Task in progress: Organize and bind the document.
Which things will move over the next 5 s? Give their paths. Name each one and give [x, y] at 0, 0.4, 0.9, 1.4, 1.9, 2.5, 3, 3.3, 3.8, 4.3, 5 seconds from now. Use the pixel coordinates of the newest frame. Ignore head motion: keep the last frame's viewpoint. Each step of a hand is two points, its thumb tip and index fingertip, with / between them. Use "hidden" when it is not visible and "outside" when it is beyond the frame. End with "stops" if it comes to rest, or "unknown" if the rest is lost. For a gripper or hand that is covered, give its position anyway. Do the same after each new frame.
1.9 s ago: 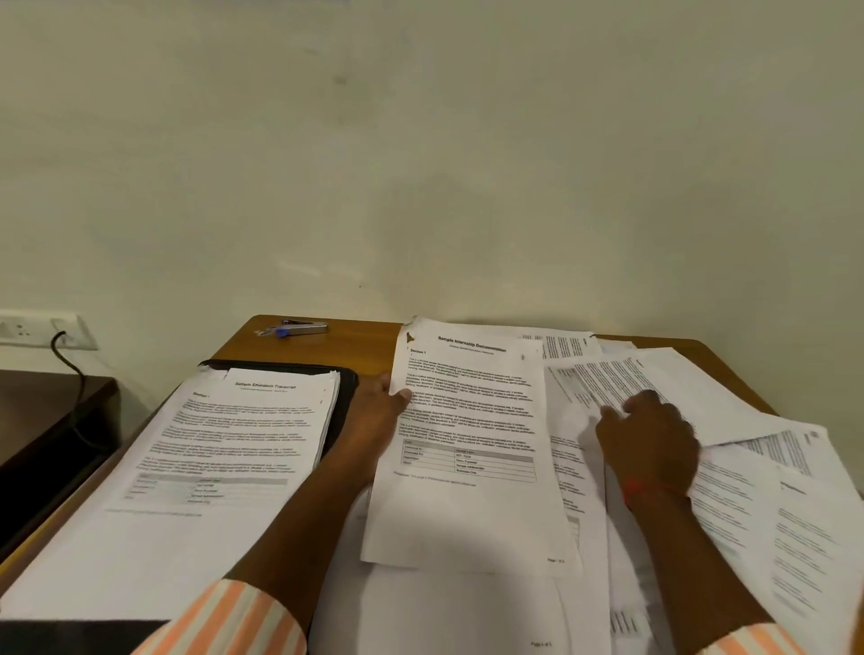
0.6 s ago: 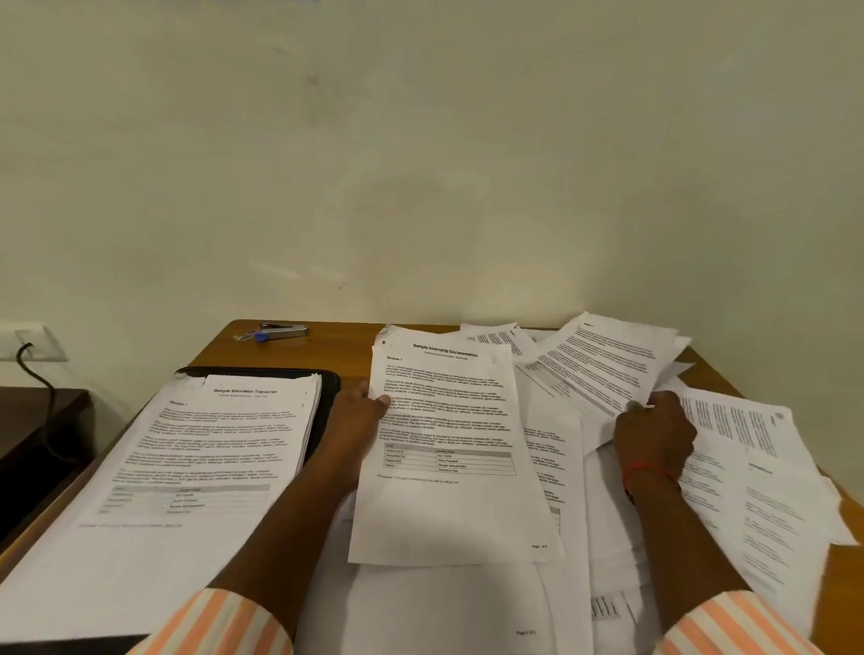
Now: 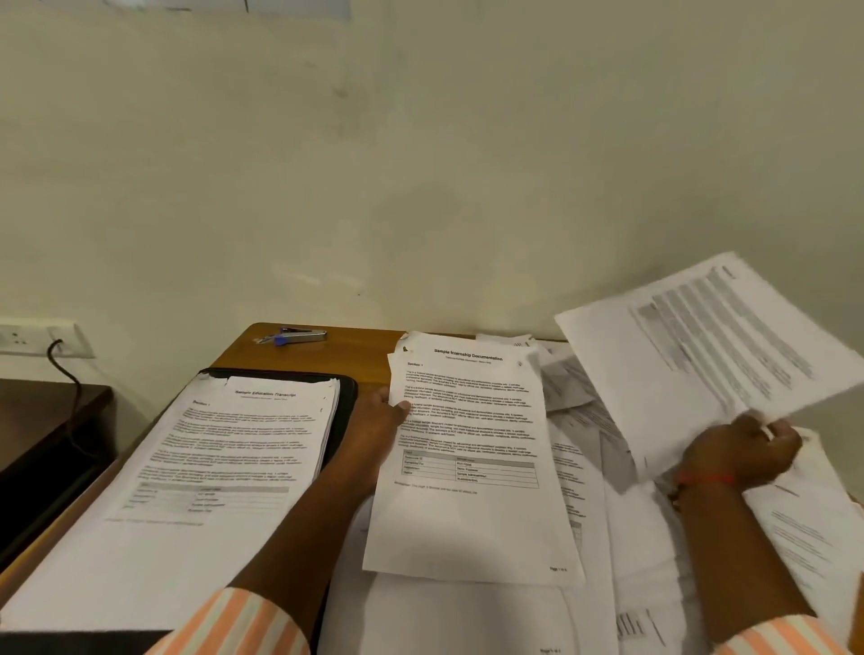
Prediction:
stack of internship document pages: [468, 456] [400, 457] [395, 459] [396, 453] [398, 389] [339, 425] [452, 458] [460, 448] [458, 448] [458, 451] [477, 479]
printed sheet with table: [702, 358] [494, 429] [497, 426] [501, 423] [571, 397] [502, 431] [556, 474] hidden hidden hidden hidden
printed sheet with table: hidden hidden hidden hidden hidden hidden hidden hidden [543, 377] [529, 370] [552, 360]
left hand: [409, 400]/[412, 394] [407, 386]/[419, 382] [413, 381]/[418, 372] [408, 382]/[411, 371] [346, 363]/[347, 353] [379, 376]/[388, 375] [396, 397]/[389, 386] [400, 393]/[400, 385] [397, 398]/[394, 378] [396, 408]/[394, 390] [430, 427]/[415, 395]
right hand: [760, 414]/[761, 408] [568, 382]/[563, 386] [572, 383]/[567, 384] [575, 384]/[573, 381] [649, 385]/[643, 385] [571, 387]/[567, 387] [544, 393]/[532, 398] [519, 409]/[520, 399] [595, 405]/[607, 415] [539, 412]/[550, 403] [575, 396]/[596, 388]

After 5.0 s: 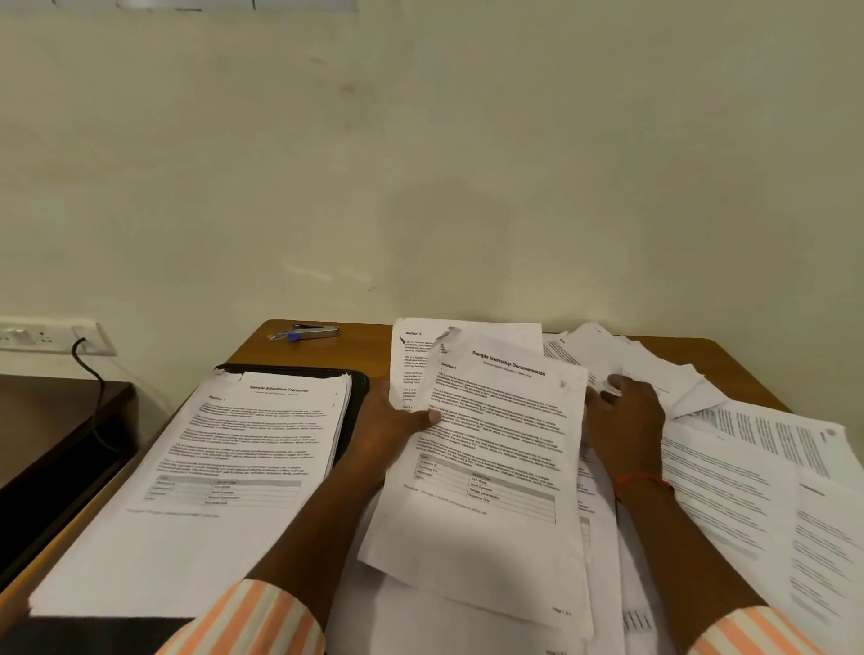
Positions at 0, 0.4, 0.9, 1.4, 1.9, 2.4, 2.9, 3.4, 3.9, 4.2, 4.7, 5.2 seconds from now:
stack of internship document pages: [489, 473] [482, 464] [481, 440] [485, 471] [483, 470] [481, 458] [476, 418] [484, 439] [504, 341] [495, 338] [472, 337] [467, 427]
printed sheet with table: [564, 354] [605, 371] [599, 370] [652, 338] [619, 336] [745, 341] [608, 342] hidden hidden hidden hidden hidden
left hand: [442, 421]/[426, 389] [428, 416]/[409, 386] [422, 408]/[410, 378] [435, 420]/[414, 383] [433, 418]/[415, 381] [429, 411]/[414, 374] [408, 389]/[402, 365] [410, 386]/[417, 371] [411, 356]/[408, 340] [424, 358]/[410, 342] [422, 366]/[412, 341] [423, 399]/[419, 385]
right hand: [589, 390]/[610, 382] [631, 399]/[664, 378] [590, 397]/[610, 394] [673, 397]/[709, 387] [638, 395]/[656, 382] [763, 416]/[810, 430] [618, 393]/[623, 374] [548, 395]/[531, 383] [551, 374]/[568, 350] [543, 374]/[558, 348] [531, 391]/[541, 357] [625, 412]/[683, 425]

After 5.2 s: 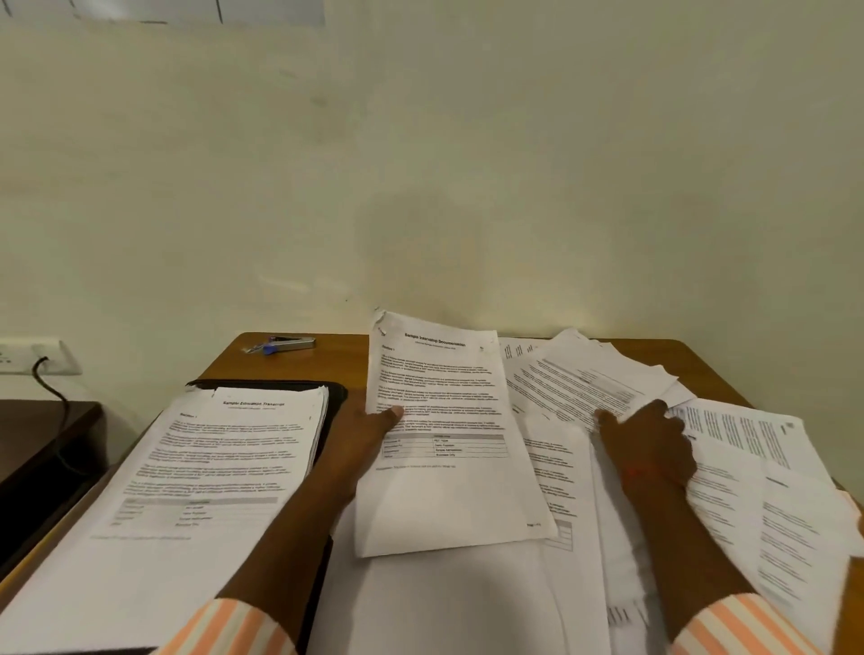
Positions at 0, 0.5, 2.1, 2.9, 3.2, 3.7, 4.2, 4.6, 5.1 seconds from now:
stack of internship document pages: [445, 435] [441, 427] [465, 435] [421, 406] [412, 399] [401, 375] [447, 444] [446, 443] [391, 389]
printed sheet with title: [591, 381] [636, 363] hidden [536, 363] [538, 362] [527, 364] hidden hidden hidden
printed sheet: hidden hidden [653, 374] [653, 374] [653, 374] [653, 374] [616, 382] [623, 384] [560, 401]
left hand: [401, 409]/[397, 394] [397, 403]/[394, 383] [415, 410]/[422, 397] [375, 400]/[374, 385] [364, 395]/[368, 385] [352, 384]/[355, 366] [401, 422]/[402, 406] [399, 420]/[400, 406] [355, 387]/[351, 374]
right hand: [599, 414]/[653, 424] [637, 410]/[663, 378] [553, 383]/[545, 383] [587, 384]/[585, 378] [592, 382]/[588, 375] [557, 397]/[558, 381] [608, 434]/[602, 418] [611, 424]/[600, 424] [502, 425]/[489, 426]

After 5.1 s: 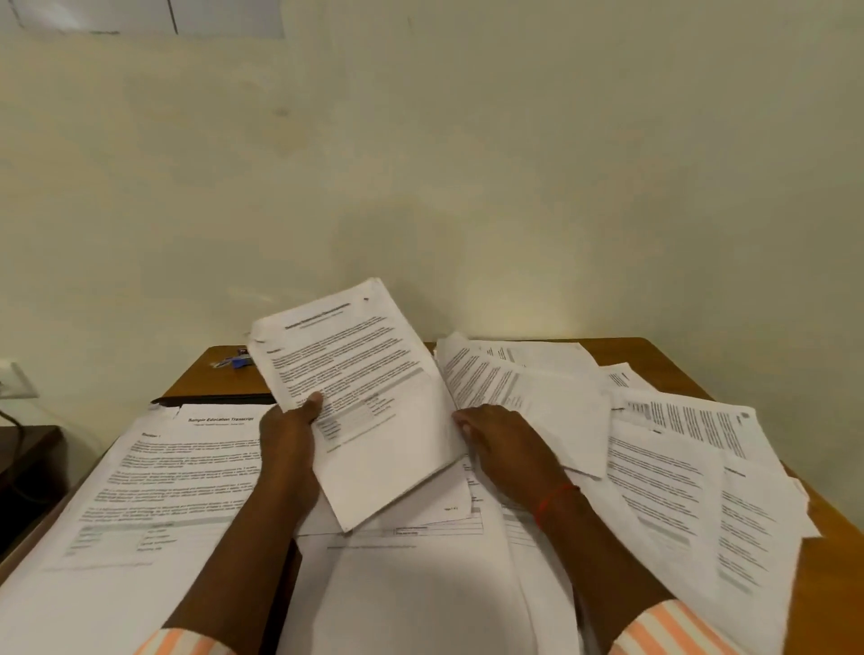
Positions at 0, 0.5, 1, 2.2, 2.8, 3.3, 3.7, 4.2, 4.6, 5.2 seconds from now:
stack of internship document pages: [362, 398] [405, 408] [421, 448] [426, 444] [390, 418] [363, 431] [364, 465] [304, 342] [419, 394] [441, 443]
printed sheet: [529, 402] [541, 414] [511, 420] hidden hidden hidden hidden hidden hidden hidden
printed sheet with table: [533, 357] [533, 357] [533, 357] [542, 324] [492, 368] [438, 371] [425, 386] [453, 429] stops
bunch of loose printed papers: [702, 511] [702, 511] [618, 540] [566, 479] [566, 479] [566, 479] [566, 479] [586, 500] [575, 485] [622, 363]
left hand: [325, 398]/[321, 385] [361, 407]/[360, 385] [374, 434]/[374, 420] [378, 428]/[381, 411] [365, 401]/[362, 382] [368, 398]/[361, 378] [345, 404]/[339, 390] [255, 374]/[253, 376] [373, 395]/[368, 381] [385, 432]/[384, 417]
right hand: [473, 429]/[462, 431] [482, 446]/[474, 436] [560, 424]/[602, 422] [604, 376]/[605, 372] [461, 455]/[468, 432] [434, 478]/[436, 440] [509, 453]/[537, 436] [562, 446]/[588, 428] [541, 454]/[546, 433] [683, 355]/[700, 354]

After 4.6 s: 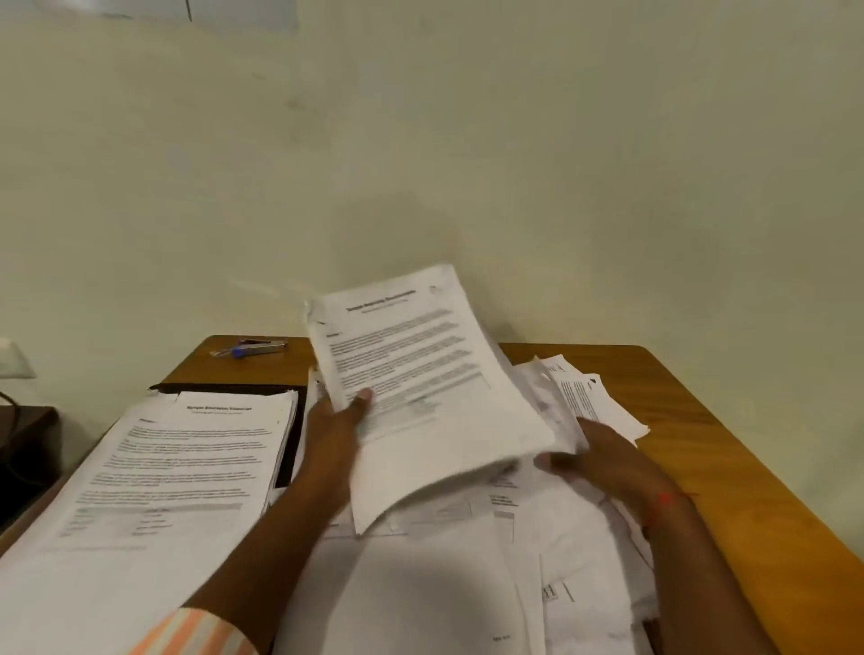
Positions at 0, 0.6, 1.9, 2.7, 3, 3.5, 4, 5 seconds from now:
stack of internship document pages: [416, 392] [435, 440] [257, 326] [367, 373] [332, 348] [425, 420] [435, 414] [458, 365]
bunch of loose printed papers: [567, 486] [616, 368] [455, 521] [443, 562] stops
printed sheet with table: hidden hidden [461, 440] [478, 483] [500, 395] [526, 391] hidden hidden
left hand: [370, 390]/[366, 376] [380, 427]/[380, 413] [230, 365]/[216, 358] [325, 390]/[322, 383] [305, 386]/[311, 386] [369, 397]/[372, 381] [366, 381]/[371, 366] [393, 387]/[380, 379]
right hand: [534, 456]/[540, 435] [678, 363]/[695, 363] [487, 472]/[498, 447] [506, 455]/[540, 453] [570, 410]/[565, 409] [535, 418]/[531, 406] [516, 412]/[507, 403] [492, 425]/[511, 388]

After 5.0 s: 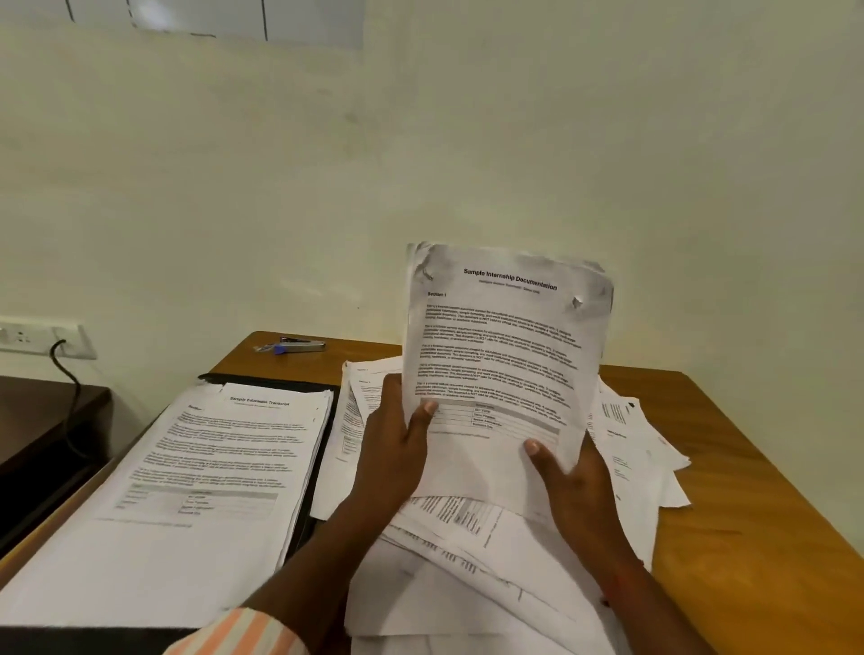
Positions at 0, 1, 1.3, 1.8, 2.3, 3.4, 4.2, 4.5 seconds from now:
stack of internship document pages: [499, 378] [411, 359] [437, 372] [467, 404] [476, 431] [481, 381] [487, 379] [503, 374]
printed sheet with table: [520, 537] [514, 507] [505, 518] [564, 409] [453, 547] hidden hidden hidden
left hand: [433, 395]/[421, 386] [379, 400]/[365, 377] [392, 403]/[385, 380] [414, 414]/[409, 391] [412, 411]/[415, 396] [409, 386]/[401, 366] [429, 401]/[420, 379] [434, 401]/[423, 379]
right hand: [530, 442]/[551, 406] [549, 477]/[564, 474] [540, 479]/[562, 468] [586, 434]/[583, 425] [556, 438]/[543, 433] [537, 438]/[542, 410] [518, 457]/[531, 422] [540, 440]/[546, 411]

